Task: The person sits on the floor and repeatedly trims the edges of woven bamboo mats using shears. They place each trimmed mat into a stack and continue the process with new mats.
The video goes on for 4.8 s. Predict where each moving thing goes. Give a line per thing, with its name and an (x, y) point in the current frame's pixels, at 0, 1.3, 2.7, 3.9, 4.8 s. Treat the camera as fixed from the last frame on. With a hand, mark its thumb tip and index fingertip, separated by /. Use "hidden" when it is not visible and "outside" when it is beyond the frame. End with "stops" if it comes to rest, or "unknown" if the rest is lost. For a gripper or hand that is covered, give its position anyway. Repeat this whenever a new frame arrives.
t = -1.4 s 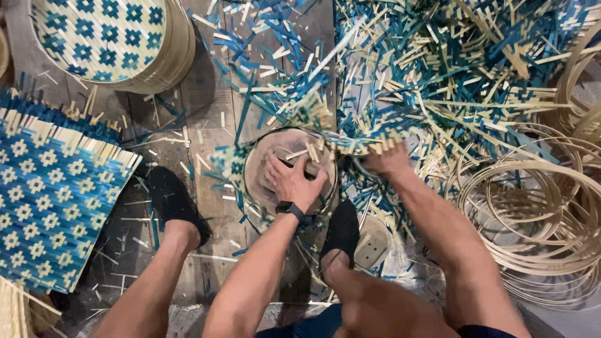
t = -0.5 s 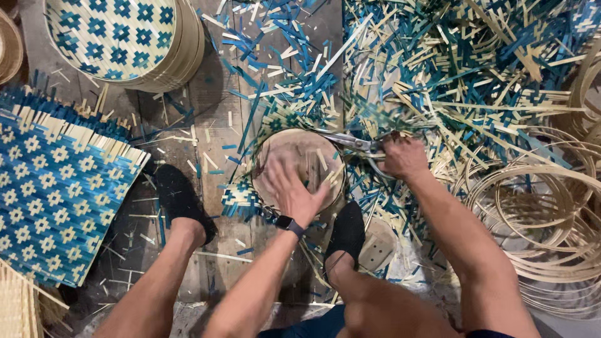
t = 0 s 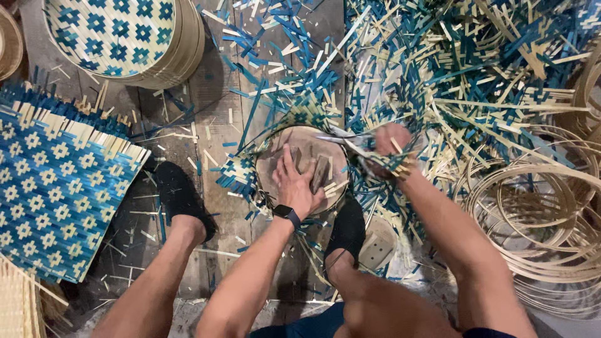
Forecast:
metal shears: (357, 143) (342, 145) (323, 142) (463, 90) (427, 125)
round wooden mold with handles: (301, 171) (303, 182) (291, 181) (292, 181) (297, 185)
round blue woven bamboo tray: (301, 173) (303, 182) (291, 182) (292, 183) (297, 185)
left hand: (321, 191)/(315, 160) (298, 208)/(320, 189) (321, 199)/(318, 184) (314, 218)/(314, 213) (310, 137)/(301, 135)
right hand: (382, 136)/(386, 136) (374, 134)/(375, 134) (358, 149)/(356, 135) (445, 82)/(455, 91) (336, 176)/(344, 177)

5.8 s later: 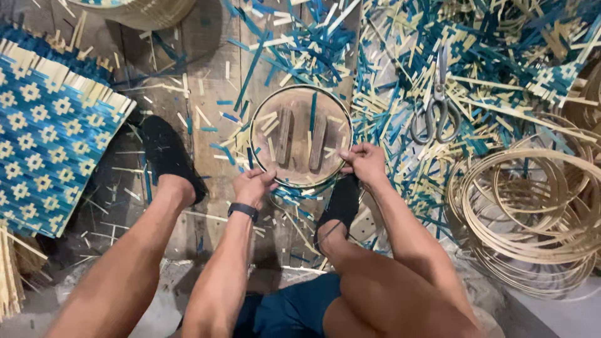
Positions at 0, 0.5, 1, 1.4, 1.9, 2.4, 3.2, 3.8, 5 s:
round wooden mold with handles: (300, 136) (312, 129) (350, 156) (341, 148) (347, 145) (350, 147) (330, 141) (307, 108) hidden
round blue woven bamboo tray: (300, 138) (298, 120) (257, 100) (261, 85) outside outside outside stops
square blue woven bamboo mat: (45, 136) (45, 136) (45, 136) (45, 136) (45, 136) (45, 136) (45, 136) (9, 122) (302, 104)
left hand: (272, 173)/(267, 172) (278, 165)/(263, 151) (211, 124)/(222, 116) (256, 150)/(264, 130) (162, 1)/outside outside outside (92, 159)/(32, 118) (250, 117)/(242, 118)
right hand: (344, 152)/(349, 153) (330, 141)/(337, 129) (386, 162)/(362, 138) (393, 162)/(367, 152) (387, 158)/(372, 168) (389, 153)/(372, 163) (364, 155)/(351, 170) (352, 151)/(345, 159) (356, 121)/(363, 114)

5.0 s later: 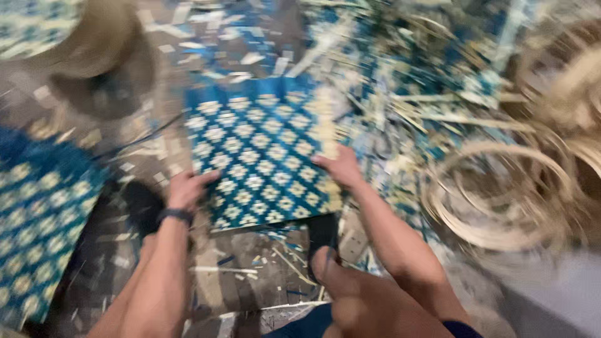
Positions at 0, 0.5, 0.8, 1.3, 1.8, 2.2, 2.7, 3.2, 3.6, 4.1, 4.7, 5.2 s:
square blue woven bamboo mat: (261, 155) (272, 149) (272, 149) (272, 149) (271, 143) (265, 149) (273, 134) stops
thin bamboo hoop: hidden (512, 186) (532, 173) (569, 144) (536, 138) (526, 139) (393, 191) (334, 280) (299, 222) (262, 155) (263, 156) (263, 164)
left hand: (216, 177)/(210, 179) (204, 165)/(169, 156) (181, 177)/(137, 165) (253, 173)/(221, 147) (246, 176)/(220, 154) (239, 177)/(214, 156) (356, 172)/(360, 144) (244, 143)/(265, 202) (236, 160)/(251, 175) (158, 145)/(177, 153) (172, 147)/(180, 178) (184, 147)/(190, 175)
right hand: (312, 159)/(318, 151) (494, 192)/(526, 188) (600, 177)/(597, 178) outside (535, 169)/(540, 158) (547, 156)/(550, 160) (444, 173)/(440, 148) (276, 228)/(274, 225) (285, 154)/(292, 127) (345, 86)/(332, 122) (341, 97)/(348, 131) (338, 96)/(335, 129)

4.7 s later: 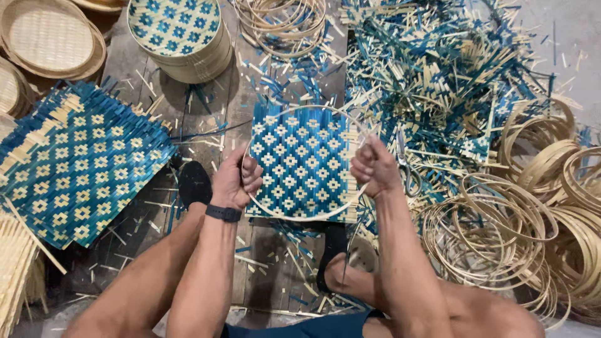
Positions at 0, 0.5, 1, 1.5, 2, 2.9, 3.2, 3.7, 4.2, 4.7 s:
square blue woven bamboo mat: (302, 164) (302, 164) (302, 164) (302, 164) (302, 164) (292, 159) (297, 159) (299, 178) (297, 181) (294, 181)
thin bamboo hoop: (306, 162) (301, 172) (292, 172) (293, 172) (293, 174) (299, 175) (298, 177) (298, 183) (296, 186) (293, 186)
left hand: (242, 142)/(240, 165) (247, 146)/(245, 167) (248, 161)/(245, 156) (251, 171)/(248, 165) (252, 178)/(247, 171) (292, 141)/(292, 132) (294, 139)/(295, 135) (295, 142)/(287, 151) (289, 137)/(283, 145) (263, 148)/(262, 163)
right hand: (371, 133)/(371, 157) (366, 136)/(359, 159) (333, 167)/(336, 161) (334, 173)/(337, 167) (336, 171)/(338, 169) (274, 219)/(280, 183) (279, 214)/(281, 184) (313, 144)/(314, 147) (320, 150)/(321, 159) (320, 153)/(321, 161)

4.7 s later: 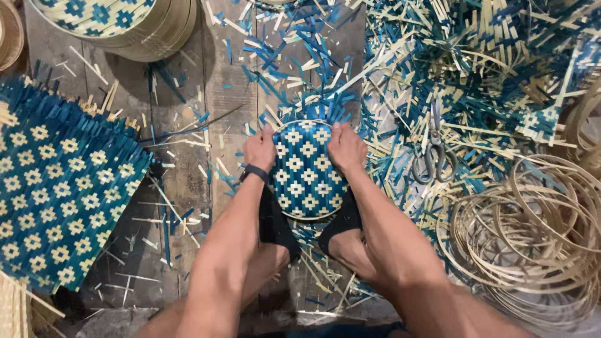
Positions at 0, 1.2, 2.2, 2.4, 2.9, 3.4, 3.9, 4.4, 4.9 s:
metal shears: (435, 147) (421, 159) (367, 194) (371, 184) (353, 160) (354, 156) (357, 160) (360, 164) (367, 172)
round wooden mold with handles: hidden (297, 191) (308, 183) (309, 181) (309, 192) (305, 194) (300, 191) stops
square blue woven bamboo mat: (306, 167) (297, 192) (306, 191) (304, 191) (306, 197) (306, 194) (300, 193) stops
left hand: (266, 127)/(267, 142) (320, 178)/(274, 176) (329, 194)/(298, 155) (329, 197)/(302, 156) (322, 211)/(314, 162) (318, 215)/(319, 165) (322, 179)/(278, 168) (331, 194)/(291, 161) (328, 195)/(293, 161)
right hand: (336, 129)/(338, 136) (416, 179)/(428, 173) (365, 200)/(376, 196) (372, 190)/(384, 183) (371, 170)/(381, 156) (374, 155)/(374, 149) (371, 159)/(374, 152) (369, 166)/(377, 154) (370, 177)/(387, 155)

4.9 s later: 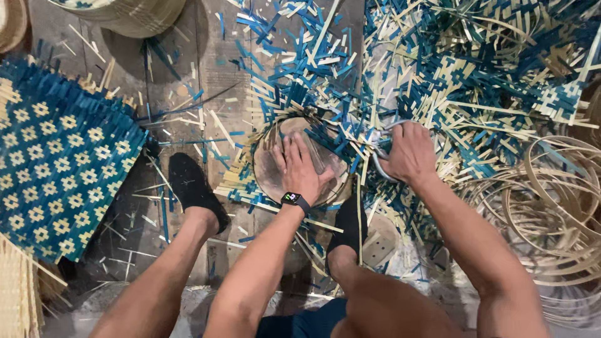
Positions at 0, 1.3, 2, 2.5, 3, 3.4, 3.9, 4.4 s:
metal shears: (374, 147) (368, 133) (378, 140) (381, 143) (372, 134) (354, 127) (468, 126) (435, 201)
round wooden mold with handles: (300, 162) (303, 168) (314, 162) (313, 160) (312, 164) (311, 166) (296, 157) (296, 155)
square blue woven bamboo mat: (299, 164) (303, 168) (314, 162) (313, 160) (312, 164) (311, 166) (296, 159) (296, 157)
left hand: (331, 170)/(295, 134) (313, 199)/(334, 160) (345, 174)/(314, 131) (334, 189)/(326, 137) (318, 200)/(336, 152) (309, 208)/(337, 163) (316, 163)/(306, 137) (311, 182)/(304, 129)
right hand: (376, 152)/(394, 129) (382, 144)/(386, 126) (386, 142)/(388, 130) (392, 138)/(399, 129) (388, 139)/(396, 126) (374, 131)/(378, 120) (459, 128)/(478, 133) (442, 204)/(440, 197)

